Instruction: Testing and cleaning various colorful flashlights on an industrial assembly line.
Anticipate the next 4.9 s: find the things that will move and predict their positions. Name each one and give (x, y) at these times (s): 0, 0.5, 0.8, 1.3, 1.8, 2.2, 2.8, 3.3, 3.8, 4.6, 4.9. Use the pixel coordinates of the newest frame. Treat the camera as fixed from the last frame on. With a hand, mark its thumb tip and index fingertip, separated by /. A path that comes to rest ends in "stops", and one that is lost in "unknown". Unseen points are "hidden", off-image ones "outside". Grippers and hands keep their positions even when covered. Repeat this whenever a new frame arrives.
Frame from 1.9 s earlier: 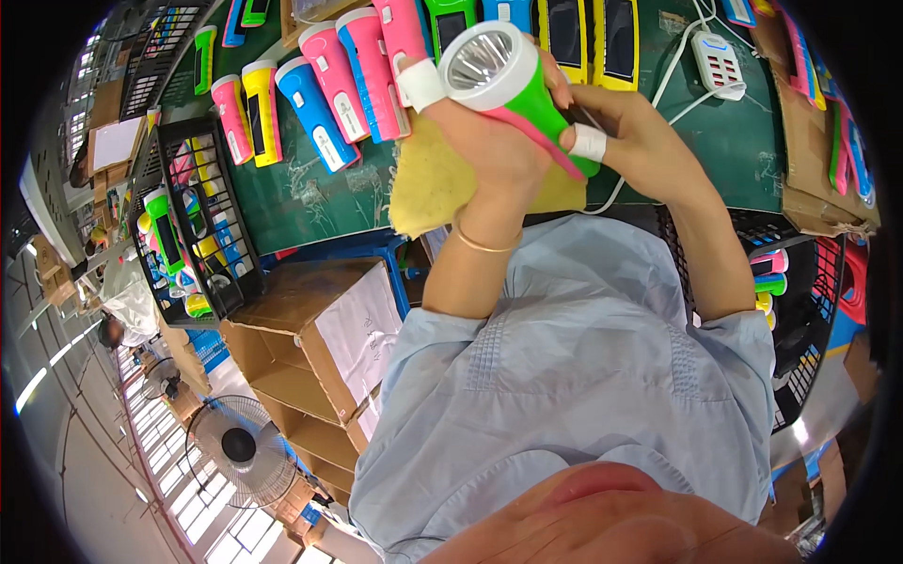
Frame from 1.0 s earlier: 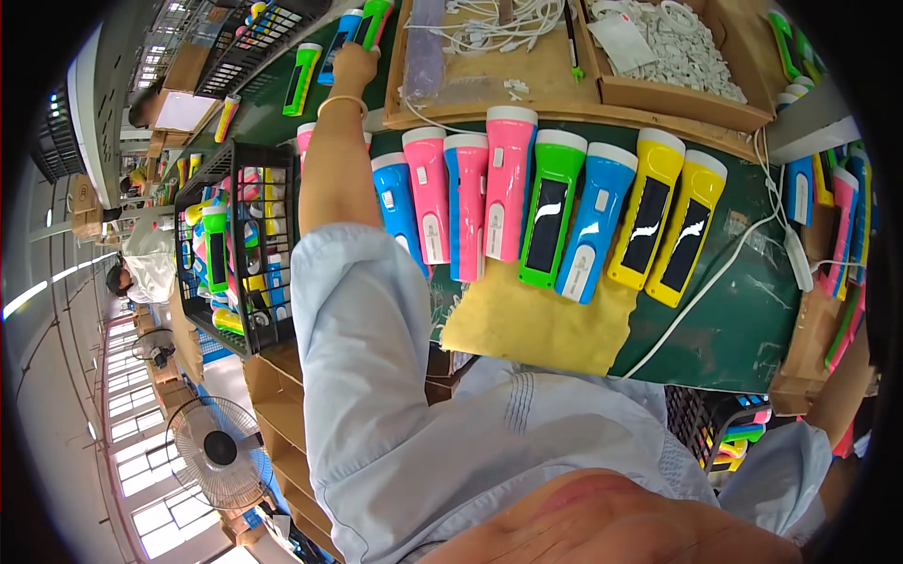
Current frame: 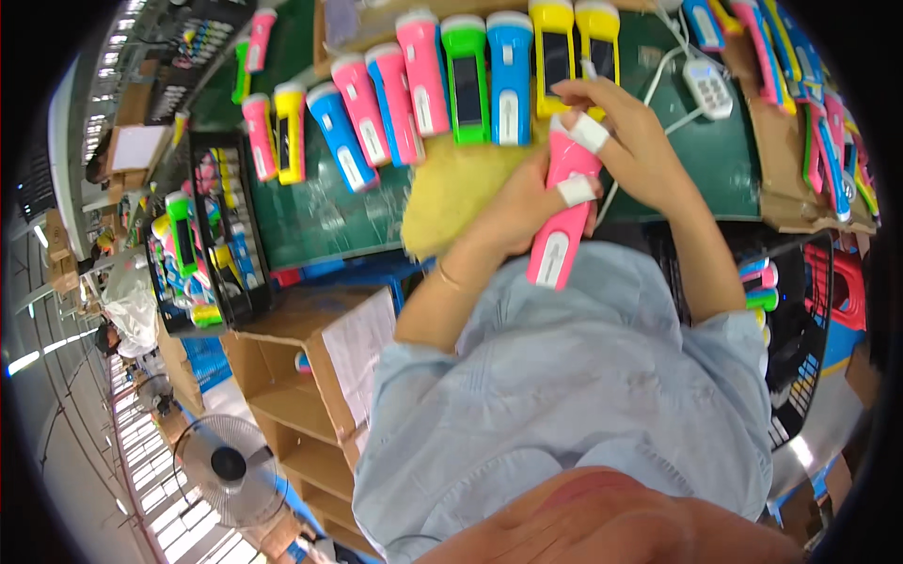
pink and green flashlight: (566, 202) (538, 138) (543, 148) (579, 197) (580, 210) (542, 148) (510, 97) (518, 116) (524, 120) (573, 193) (547, 174)
white charging cable: (642, 120) (632, 132) (628, 142) (624, 162) (626, 145) (633, 141) (623, 156) (613, 171) (625, 152) (633, 137) (620, 168)
left hand: (585, 176)/(591, 171) (521, 95)/(555, 96) (532, 107)/(557, 109) (607, 210)/(584, 163) (606, 223)/(597, 181) (548, 115)/(558, 111) (525, 53)/(490, 30) (493, 46)/(530, 48) (405, 81)/(495, 56) (588, 226)/(563, 160) (585, 197)/(542, 140)
right hand: (574, 127)/(569, 104) (619, 152)/(606, 144) (620, 147)/(606, 145) (562, 121)/(574, 119) (569, 138)/(578, 135) (612, 124)/(604, 117) (643, 124)/(625, 104) (595, 121)/(588, 109) (568, 247)/(556, 222) (609, 169)/(592, 148) (612, 173)/(607, 187)

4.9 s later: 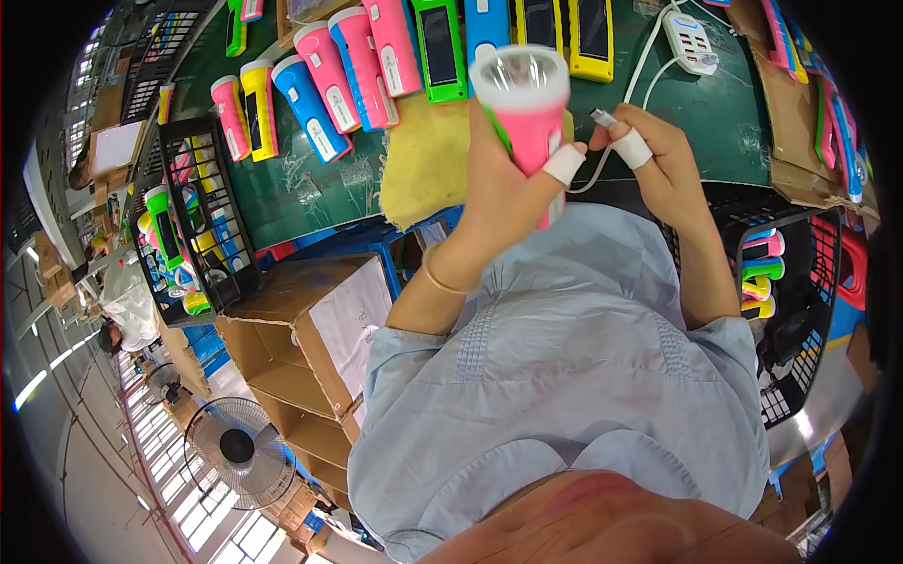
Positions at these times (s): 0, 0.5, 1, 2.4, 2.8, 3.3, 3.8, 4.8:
pink and green flashlight: (529, 134) (528, 124) (527, 103) (519, 97) (507, 81) hidden hidden hidden
pink and blue flashlight: hidden hidden hidden hidden hidden outside outside (539, 136)
white charging cable: (618, 124) (612, 147) (603, 154) (615, 142) (612, 123) (632, 103) (646, 89) (626, 100)
left hand: (578, 156)/(525, 93) (578, 129)/(525, 76) (575, 117)/(510, 62) (388, 30)/outside (398, 38)/(477, 18) (257, 4)/(244, 19) outside (545, 99)/(572, 82)
right hand: (608, 130)/(603, 144) (584, 118)/(574, 118) (564, 104)/(573, 104) (547, 124)/(526, 91) (524, 104)/(507, 80) unknown

